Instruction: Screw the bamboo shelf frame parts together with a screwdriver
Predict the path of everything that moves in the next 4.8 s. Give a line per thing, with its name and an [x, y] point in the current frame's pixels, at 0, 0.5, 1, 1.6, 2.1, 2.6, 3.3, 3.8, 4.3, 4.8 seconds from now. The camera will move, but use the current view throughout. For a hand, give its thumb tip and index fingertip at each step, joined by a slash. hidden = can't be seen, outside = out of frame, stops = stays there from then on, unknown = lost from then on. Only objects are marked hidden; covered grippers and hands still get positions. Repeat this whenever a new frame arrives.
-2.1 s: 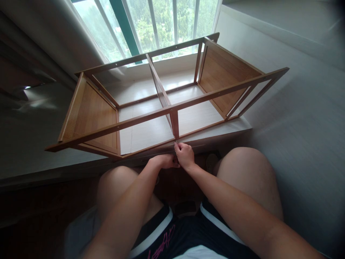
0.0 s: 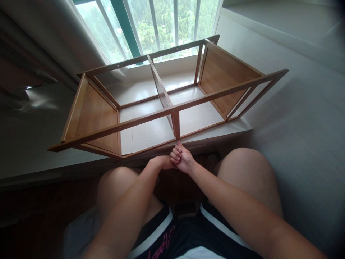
left hand: [178, 169]/[177, 167] [176, 168]/[175, 168] [180, 169]/[175, 167] [180, 169]/[175, 167] [179, 169]/[176, 167] [179, 170]/[177, 168] [174, 168]/[174, 167] [173, 163]/[171, 165] [169, 137]/[170, 136] [174, 136]/[174, 139]
right hand: [179, 140]/[181, 152] [179, 141]/[180, 153] [176, 143]/[178, 153] [176, 142]/[178, 153] [179, 141]/[180, 152] [179, 144]/[179, 153] [180, 143]/[181, 154] [178, 145]/[180, 154] [176, 146]/[179, 155] [178, 148]/[181, 156]

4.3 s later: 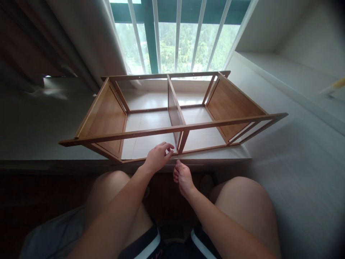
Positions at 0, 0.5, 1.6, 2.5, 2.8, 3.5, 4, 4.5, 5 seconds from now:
bamboo shelf frame: [175, 117] [176, 116] [176, 116] [175, 116] [173, 117] [174, 114] [174, 112] [174, 111] [174, 106]
small metal hex key screwdriver: [178, 160] [180, 161] [180, 160] [167, 179] [171, 186] hidden hidden hidden hidden
right hand: [177, 160]/[179, 170] [179, 163]/[180, 172] [181, 161]/[182, 172] [166, 182]/[172, 191] [175, 192]/[176, 196] outside outside [341, 94]/[342, 93] [335, 93]/[330, 94]

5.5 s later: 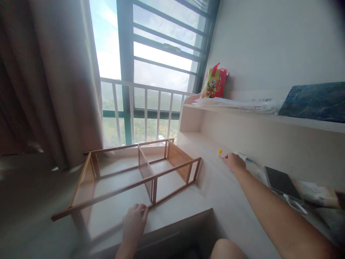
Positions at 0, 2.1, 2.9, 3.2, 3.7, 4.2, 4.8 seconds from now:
small metal hex key screwdriver: hidden [170, 164] outside outside outside [97, 250] [103, 232]
small screw: [224, 158] hidden outside outside outside [73, 240] [84, 225]
left hand: [146, 209]/[146, 210] [91, 223]/[80, 216] outside outside outside [68, 253]/[72, 249] [70, 235]/[72, 213]
right hand: [224, 160]/[225, 160] [168, 162]/[172, 162] outside outside outside [70, 247]/[77, 245] [85, 227]/[85, 233]

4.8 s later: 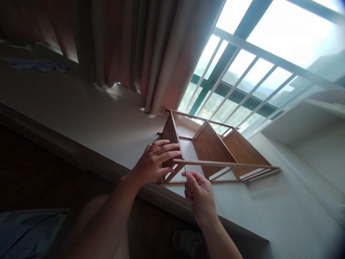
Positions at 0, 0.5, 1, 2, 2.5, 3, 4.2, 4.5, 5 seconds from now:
small metal hex key screwdriver: [204, 189] [199, 184] [193, 185] [192, 183] [196, 181] [195, 184] [195, 192] [195, 193] [199, 200]
left hand: [175, 170]/[182, 155] [177, 163]/[185, 157] [176, 162]/[186, 157] [175, 161]/[185, 157] [177, 164]/[185, 157] [178, 165]/[187, 157] [176, 165]/[186, 156] [173, 164]/[173, 157] [193, 207]/[192, 202]
right hand: [189, 173]/[183, 176] [186, 169]/[181, 172] [185, 167]/[181, 172] [184, 166]/[181, 171] [184, 165]/[179, 170] [182, 166]/[181, 168] [183, 168]/[178, 173] [182, 181]/[176, 184] [207, 184]/[185, 177]

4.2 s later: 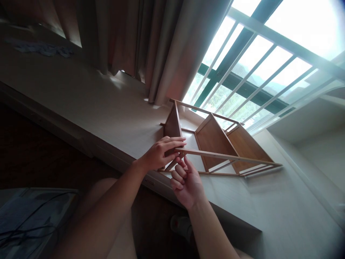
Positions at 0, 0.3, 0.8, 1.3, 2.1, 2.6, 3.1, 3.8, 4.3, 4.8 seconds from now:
small metal hex key screwdriver: [195, 180] [195, 182] [199, 187] [193, 176] [184, 161] stops
left hand: [178, 154]/[189, 145] [176, 152]/[176, 145] [192, 193]/[191, 189] [197, 182]/[195, 188] [174, 152]/[177, 142] [175, 151]/[180, 145] stops
right hand: [184, 157]/[180, 162] [183, 169]/[176, 172] [207, 173]/[186, 165] [194, 180]/[186, 176] [184, 164]/[188, 177] [183, 164]/[186, 176] [183, 164]/[185, 176] [182, 161]/[187, 176] [186, 159]/[188, 173] [182, 163]/[186, 179]

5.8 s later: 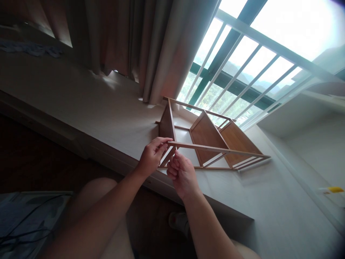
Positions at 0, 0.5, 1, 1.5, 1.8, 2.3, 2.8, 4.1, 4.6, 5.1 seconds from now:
bamboo shelf frame: [206, 140] [206, 140] [207, 140] [207, 140] [206, 140] [206, 140] [207, 140] [215, 145] [232, 157] [259, 178]
left hand: [168, 145]/[172, 140] [167, 145]/[172, 140] [167, 145]/[172, 140] [168, 145]/[172, 140] [168, 145]/[172, 140] [168, 145]/[172, 140] [168, 146]/[173, 142] [177, 173]/[181, 170] [199, 208]/[208, 203] [228, 237]/[234, 225]
right hand: [177, 151]/[179, 165] [180, 153]/[180, 168] [173, 154]/[178, 169] [173, 154]/[178, 167] [172, 151]/[177, 165] [180, 152]/[179, 166] [178, 157]/[177, 173] [245, 159]/[233, 165] [265, 171]/[248, 174] [292, 192]/[269, 188]

